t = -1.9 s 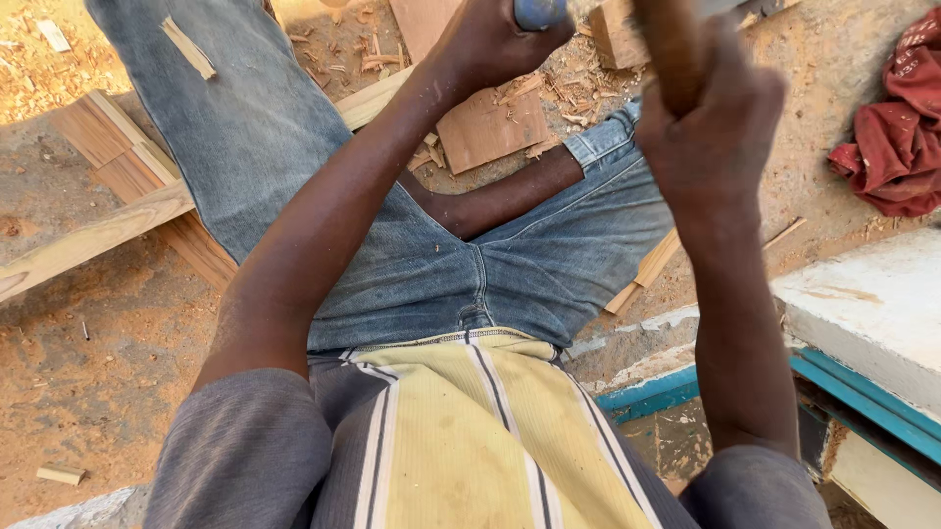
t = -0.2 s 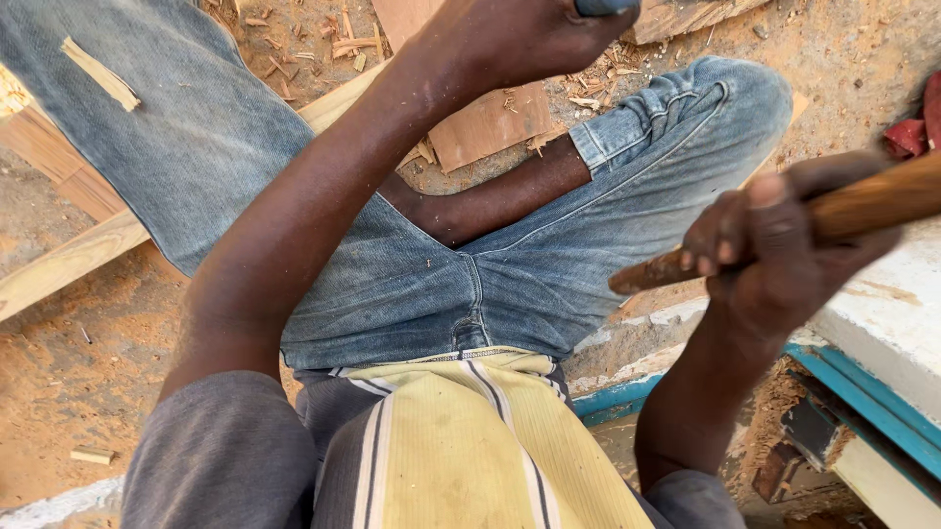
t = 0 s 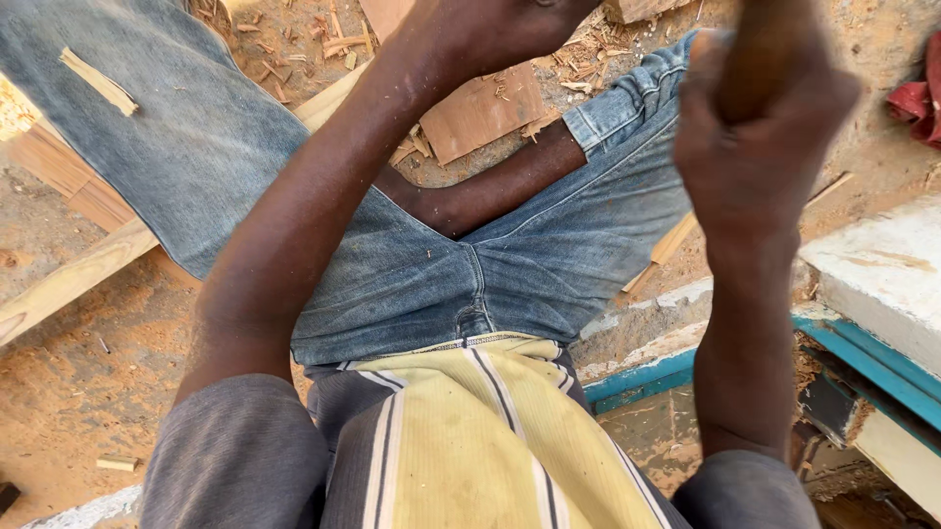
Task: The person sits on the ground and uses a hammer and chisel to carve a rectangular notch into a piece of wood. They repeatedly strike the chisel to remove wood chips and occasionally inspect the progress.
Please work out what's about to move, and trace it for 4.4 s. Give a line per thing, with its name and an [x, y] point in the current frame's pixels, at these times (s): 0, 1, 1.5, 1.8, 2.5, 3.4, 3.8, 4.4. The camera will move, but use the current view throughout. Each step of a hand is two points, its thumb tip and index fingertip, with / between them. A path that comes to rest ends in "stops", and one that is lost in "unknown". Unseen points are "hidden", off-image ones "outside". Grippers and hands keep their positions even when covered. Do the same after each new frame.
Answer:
claw hammer with wooden handle: [767, 51] [872, 163] [651, 120] [696, 120] [694, 118] [609, 29] [674, 26] [698, 141]
left hand: outside/[578, 4] [562, 6]/outside [568, 5]/outside outside/[378, 5] outside outside [563, 3]/outside outside
right hand: [704, 64]/[741, 45] [786, 95]/[762, 131] [605, 153]/[635, 166] [645, 143]/[654, 173] [643, 140]/[651, 165] [623, 68]/[648, 44] [640, 46]/[671, 41] [647, 156]/[656, 183]

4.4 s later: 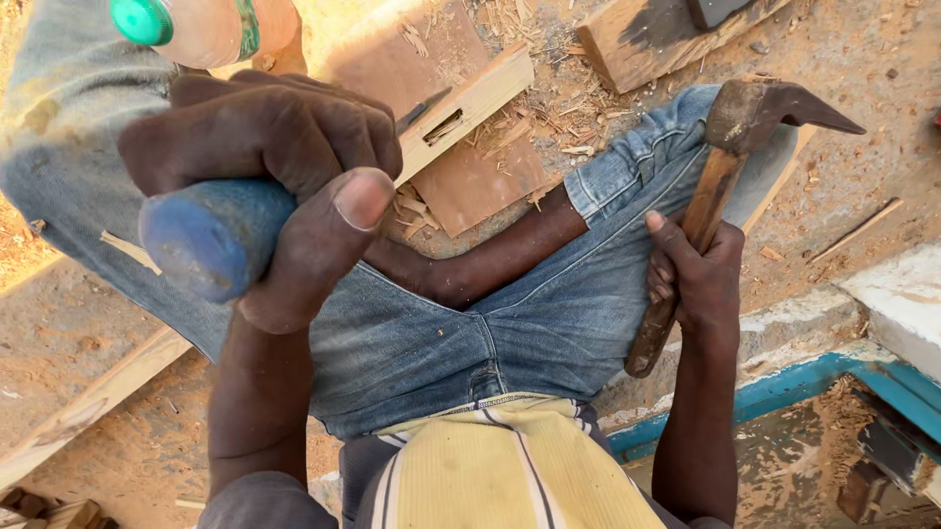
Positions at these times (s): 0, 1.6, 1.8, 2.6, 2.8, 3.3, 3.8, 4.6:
claw hammer with wooden handle: [709, 198] [794, 334] [737, 295] [566, 178] [611, 188] [610, 188] [681, 186] [679, 259]
blue-handled chisel: [228, 232] hidden hidden [432, 134] [433, 134] [445, 139] [258, 186] [436, 183]
right hand: [655, 215]/[667, 240] [689, 295]/[715, 283] unknown

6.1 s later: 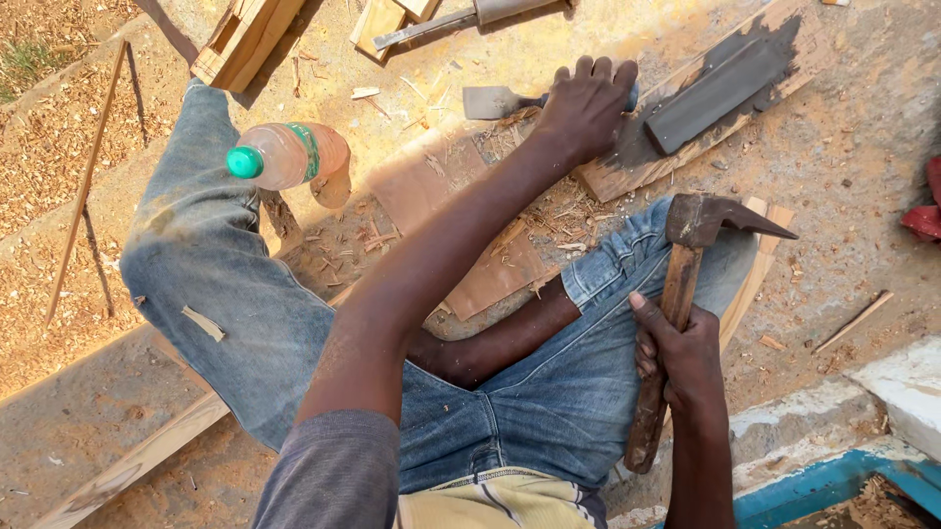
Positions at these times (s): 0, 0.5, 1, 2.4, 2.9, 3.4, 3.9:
claw hammer with wooden handle: [679, 287] [679, 289] [692, 276] [645, 259] [617, 234] [699, 308] [692, 323]
blue-handled chisel: [535, 101] [561, 100] stops
chisel with frayed wooden handle: [485, 10] [484, 50] [482, 112] [484, 207] [514, 209] [391, 310] [329, 280]
right hand: [635, 298]/[648, 321] [636, 302]/[650, 327] [648, 291]/[655, 312] [630, 296]/[661, 291] [635, 277]/[656, 272] [649, 320]/[661, 337] [646, 333]/[659, 355]

